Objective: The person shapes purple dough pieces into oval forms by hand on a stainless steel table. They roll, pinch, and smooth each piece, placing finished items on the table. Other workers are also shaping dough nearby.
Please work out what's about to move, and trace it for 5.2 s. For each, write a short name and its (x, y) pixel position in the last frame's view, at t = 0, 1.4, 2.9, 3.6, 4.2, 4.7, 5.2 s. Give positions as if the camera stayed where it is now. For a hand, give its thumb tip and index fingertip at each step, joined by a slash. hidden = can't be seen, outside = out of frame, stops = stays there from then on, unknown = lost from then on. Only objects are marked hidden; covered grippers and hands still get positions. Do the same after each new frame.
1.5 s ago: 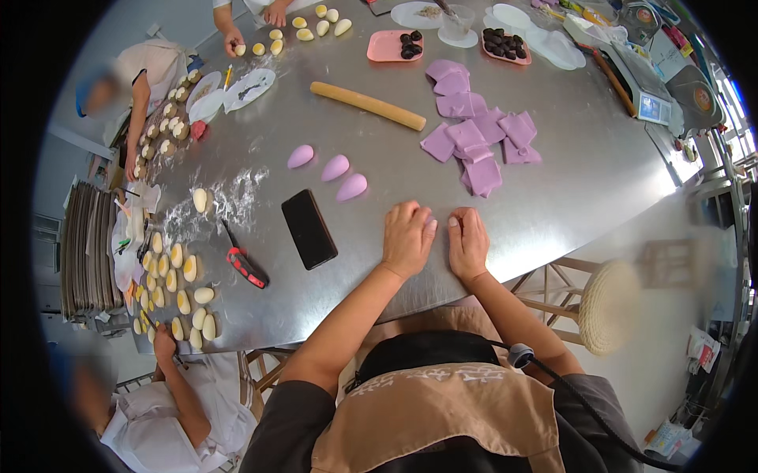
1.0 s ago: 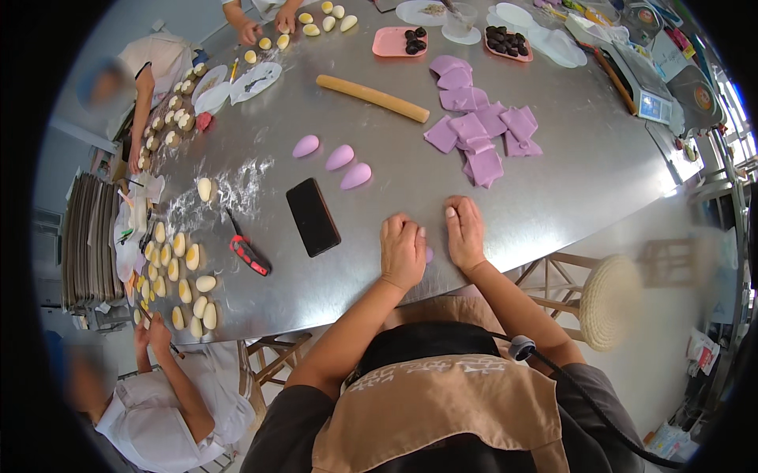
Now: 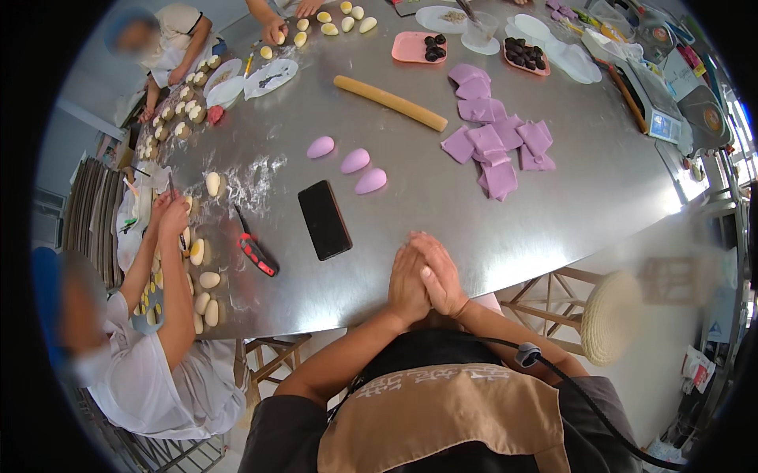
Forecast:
left hand: (440, 260)/(431, 232) (423, 245)/(415, 215) (427, 235)/(425, 210) (439, 224)/(425, 191) (410, 215)/(403, 194) (441, 219)/(438, 194) (422, 247)/(415, 222)
right hand: (421, 269)/(415, 239) (404, 239)/(400, 209) (452, 219)/(435, 202) (424, 221)/(422, 193) (475, 219)/(473, 194) (462, 222)/(462, 195) (466, 220)/(462, 193)

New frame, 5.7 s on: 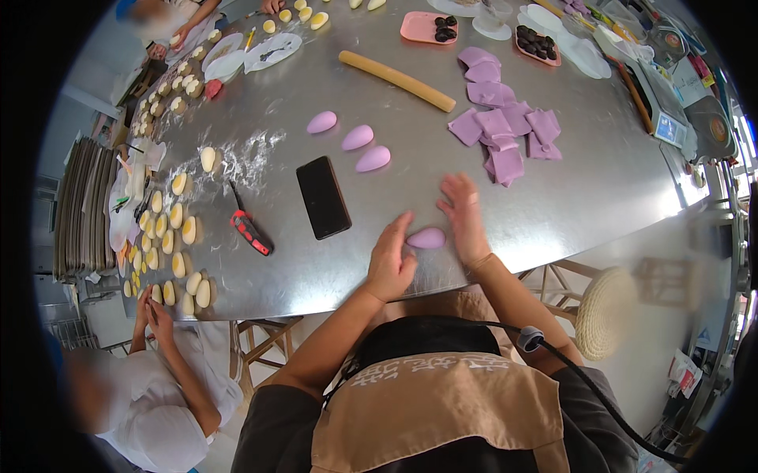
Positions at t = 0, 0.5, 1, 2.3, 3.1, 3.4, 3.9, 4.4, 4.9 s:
purple dough piece: (426, 239) (428, 228) (401, 127) stops
purple dough piece: (544, 127) (544, 127) (544, 127) (427, 242) (431, 246) (426, 260) (435, 245) (443, 244) hidden
left hand: (408, 253)/(407, 215) (388, 254)/(383, 228) (388, 255)/(385, 234) (424, 247)/(430, 248) (439, 252)/(435, 249) (437, 262)/(432, 252) (446, 258)/(435, 244) (450, 254)/(438, 238) (448, 258)/(445, 234)
right hand: (468, 194)/(454, 176) (431, 237)/(426, 215) (405, 146)/(404, 115) (437, 235)/(435, 229) (425, 199)/(430, 205) (423, 222)/(427, 224) (432, 204)/(433, 208) (439, 202)/(438, 212) (439, 214)/(441, 223)

